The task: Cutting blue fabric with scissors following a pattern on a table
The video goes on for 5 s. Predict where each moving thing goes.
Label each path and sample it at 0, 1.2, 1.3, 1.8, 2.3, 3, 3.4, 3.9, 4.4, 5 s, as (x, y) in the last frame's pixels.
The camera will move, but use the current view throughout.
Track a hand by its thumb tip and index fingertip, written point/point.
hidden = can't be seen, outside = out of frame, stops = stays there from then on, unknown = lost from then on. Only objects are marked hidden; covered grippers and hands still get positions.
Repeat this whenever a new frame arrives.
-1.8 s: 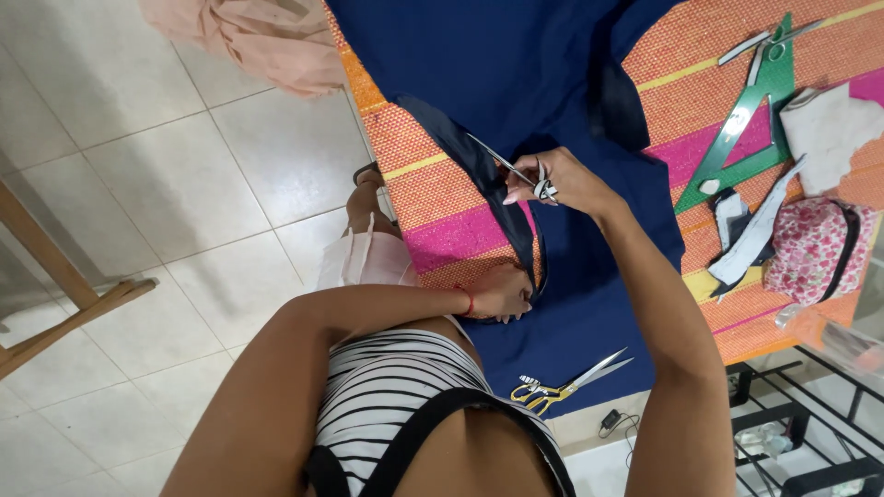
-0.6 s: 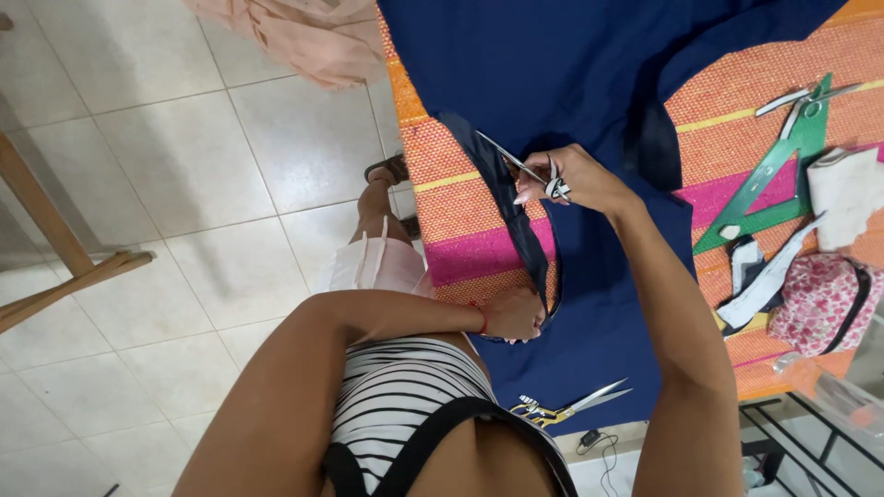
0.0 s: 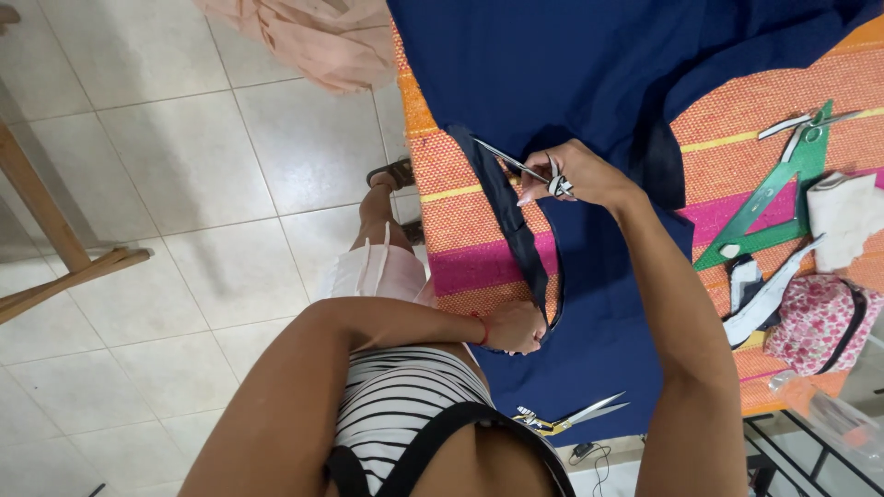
silver scissors: (533, 173) (520, 155) (517, 151) (514, 146) (501, 140) (490, 141) (617, 185) (632, 272) stops
navy fabric strip: (512, 221) (505, 227) (505, 226) (501, 226) (496, 226) (493, 228) (488, 243) (604, 381) (541, 464) (553, 473)
bunch of white and dark fabric scraps: (758, 300) (758, 300) (758, 300) (758, 300) (758, 300) (758, 300) (758, 300) (758, 300) (748, 302) (566, 477)
left hand: (544, 347)/(538, 345) (534, 348)/(529, 349) (534, 348)/(527, 351) (534, 351)/(531, 348) (535, 349)/(532, 347) (532, 349)/(527, 345) (493, 388)/(488, 384) (625, 433)/(622, 427) (747, 300)/(764, 326) (572, 478)/(580, 484)
right hand: (518, 202)/(527, 190) (514, 191)/(520, 177) (512, 187)/(517, 174) (517, 185)/(519, 170) (509, 180)/(516, 160) (493, 181)/(503, 161) (598, 228)/(624, 186) (579, 385)/(549, 341) (547, 465)/(544, 433) (552, 480)/(567, 465)

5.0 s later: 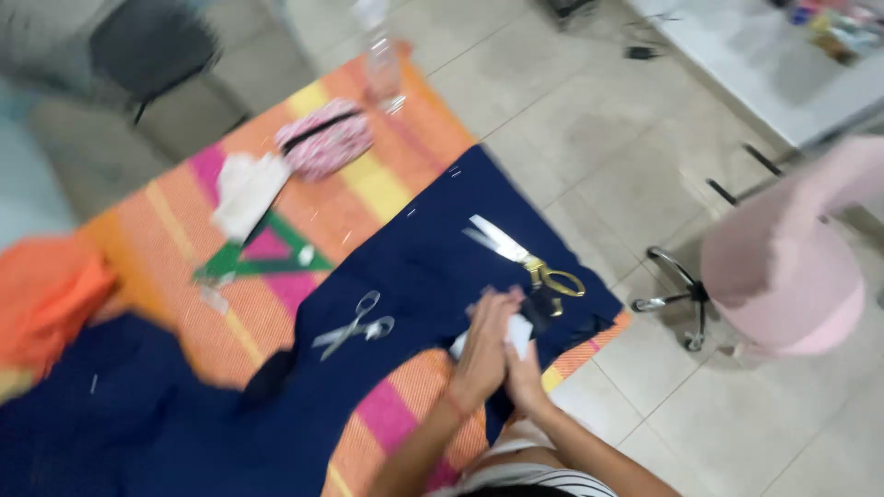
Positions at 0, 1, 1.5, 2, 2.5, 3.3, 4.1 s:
navy fabric strip: (529, 318) (873, 200) outside outside outside hidden hidden
bunch of white and dark fabric scraps: (508, 333) (872, 234) (875, 8) hidden hidden hidden hidden
left hand: (510, 321)/(518, 299) (821, 234)/(813, 248) outside outside outside outside outside
right hand: (529, 325)/(521, 299) outside (868, 19)/(872, 4) outside outside outside outside

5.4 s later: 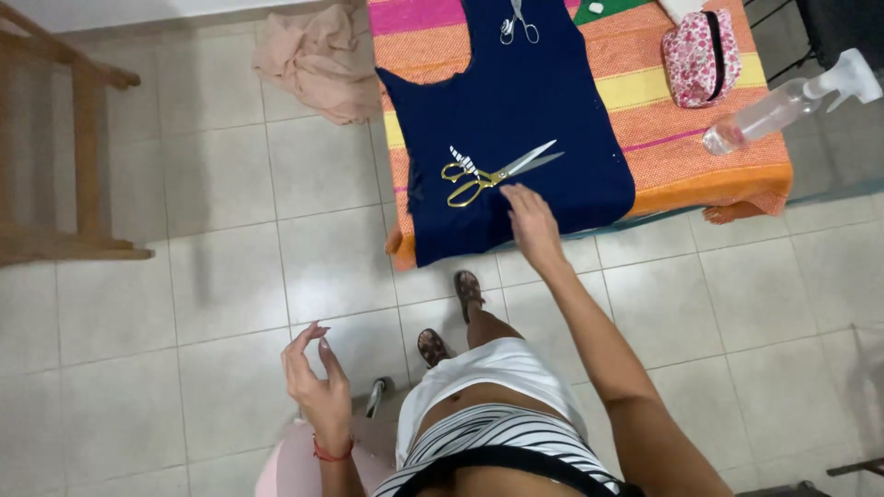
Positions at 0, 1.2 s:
gold-handled tailor's shears: (495, 177) (521, 19)
left hand: (319, 345)/(316, 327) (407, 142)/(403, 127)
right hand: (514, 214)/(501, 189) (509, 36)/(529, 30)

